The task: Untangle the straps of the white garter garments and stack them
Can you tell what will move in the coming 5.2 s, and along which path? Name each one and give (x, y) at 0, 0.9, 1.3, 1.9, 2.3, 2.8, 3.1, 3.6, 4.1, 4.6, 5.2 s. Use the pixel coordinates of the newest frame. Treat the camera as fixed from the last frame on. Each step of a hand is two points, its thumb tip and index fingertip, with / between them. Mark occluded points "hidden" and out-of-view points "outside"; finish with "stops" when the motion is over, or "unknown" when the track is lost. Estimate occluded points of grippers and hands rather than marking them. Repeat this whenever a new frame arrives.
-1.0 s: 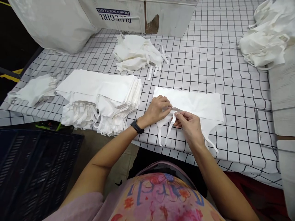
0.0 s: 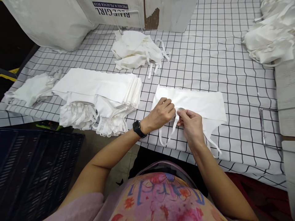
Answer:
white strappy garment: (190, 107) (189, 107) (186, 106) (187, 105) (186, 105) (187, 106) (188, 105) (189, 107) (210, 93) (187, 134) (183, 142)
left hand: (173, 109)/(170, 115) (164, 111)/(168, 107) (168, 107)/(167, 93) (163, 100)/(160, 87) (158, 92)/(158, 80) (158, 93)/(158, 88) (157, 89)/(158, 86) (157, 91)/(161, 85) (159, 72)/(163, 62) (140, 133)/(149, 135) (139, 149)/(144, 152)
right hand: (177, 111)/(179, 117) (197, 116)/(194, 116) (215, 109)/(218, 99) (214, 103)/(219, 91) (220, 97)/(225, 95) (220, 100)/(223, 95) (223, 98)/(224, 95) (221, 97)/(226, 92) (291, 79)/outside (238, 158)/(236, 156) (227, 172)/(223, 170)

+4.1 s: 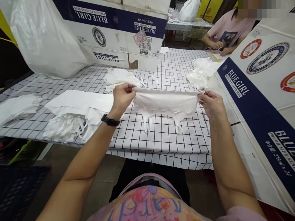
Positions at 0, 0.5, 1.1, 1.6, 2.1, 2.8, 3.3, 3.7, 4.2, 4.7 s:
white strappy garment: (166, 103) (156, 130) (157, 140) (157, 141) (157, 140) (154, 140) (152, 140) (155, 140) (157, 142) (158, 143)
left hand: (135, 92)/(137, 87) (123, 134)/(129, 132) (122, 153)/(127, 154) (124, 154)/(128, 156) (125, 140)/(127, 142) (127, 144)/(131, 146) (136, 141)/(148, 136) (141, 142)/(154, 138) (141, 143)/(154, 138) (147, 147)/(156, 143)
right hand: (197, 95)/(201, 93) (190, 143)/(188, 141) (189, 159)/(185, 156) (190, 160)/(186, 156) (190, 145)/(187, 142) (179, 147)/(173, 143) (170, 144)/(162, 145) (170, 146)/(164, 152) (172, 155)/(162, 162) (178, 144)/(173, 143)

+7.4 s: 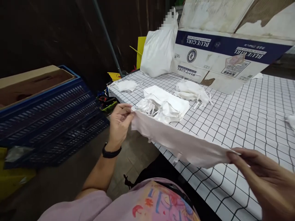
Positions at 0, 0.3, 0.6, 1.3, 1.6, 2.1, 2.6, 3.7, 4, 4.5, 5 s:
white strappy garment: (180, 144) (151, 110) (162, 98) (166, 99) (167, 100) (167, 100) (169, 99) (166, 97) stops
left hand: (137, 113)/(133, 108) (119, 84)/(112, 80) (140, 82)/(141, 78) (151, 85)/(153, 83) (152, 86)/(153, 84) (153, 87)/(154, 85) (155, 86)/(155, 85) (175, 114)/(177, 107) (184, 124)/(188, 117) (149, 110)/(152, 102) (179, 102)/(177, 102)
right hand: (230, 154)/(236, 150) (186, 113)/(186, 114) (181, 99)/(181, 102) (186, 101)/(187, 104) (187, 101)/(187, 104) (187, 101)/(187, 104) (188, 100)/(188, 103) (163, 150)/(163, 138) (169, 164)/(162, 160) (185, 152)/(188, 140) (191, 135)/(188, 136)

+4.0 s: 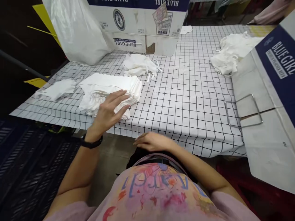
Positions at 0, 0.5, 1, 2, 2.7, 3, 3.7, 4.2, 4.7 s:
left hand: (129, 105)/(131, 96) (84, 110)/(80, 99) (113, 84)/(113, 85) (192, 79)/(187, 73) (224, 165)/(226, 159) (226, 125)/(226, 126) (209, 172)/(205, 171) (228, 131)/(234, 113) (184, 99)/(179, 102)
right hand: (138, 146)/(133, 146) (151, 126)/(151, 115) (146, 110)/(147, 112) (192, 89)/(197, 84) (248, 151)/(241, 146) (248, 152)/(247, 147) (220, 145)/(217, 137) (245, 113)/(228, 103) unknown

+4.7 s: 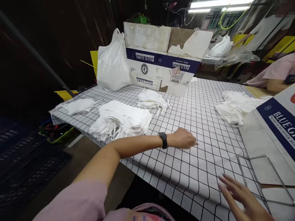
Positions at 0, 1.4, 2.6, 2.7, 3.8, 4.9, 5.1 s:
white strappy garment: hidden (164, 86) (172, 142) (172, 142) (186, 142) (187, 122) (189, 115)
left hand: (193, 144)/(187, 146) (156, 71)/(152, 76) (170, 128)/(173, 127) (170, 129)/(173, 127) (181, 152)/(188, 145) (204, 92)/(201, 101) (203, 82)/(199, 93)

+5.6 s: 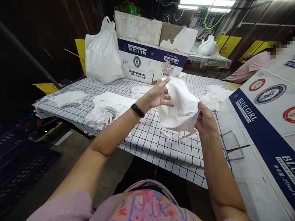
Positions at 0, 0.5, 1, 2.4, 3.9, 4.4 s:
white strappy garment: (181, 107) (180, 120) (180, 117) (174, 104) (202, 80) (202, 75)
left hand: (175, 76)/(175, 86) (182, 103)/(175, 93) (191, 94)/(190, 86) (159, 79)/(158, 73) (154, 49)/(159, 39) (153, 49)/(154, 25)
right hand: (198, 101)/(193, 106) (194, 101)/(194, 104) (197, 99)/(197, 106) (208, 107)/(210, 113) (271, 71)/(261, 67) (264, 76)/(272, 67)

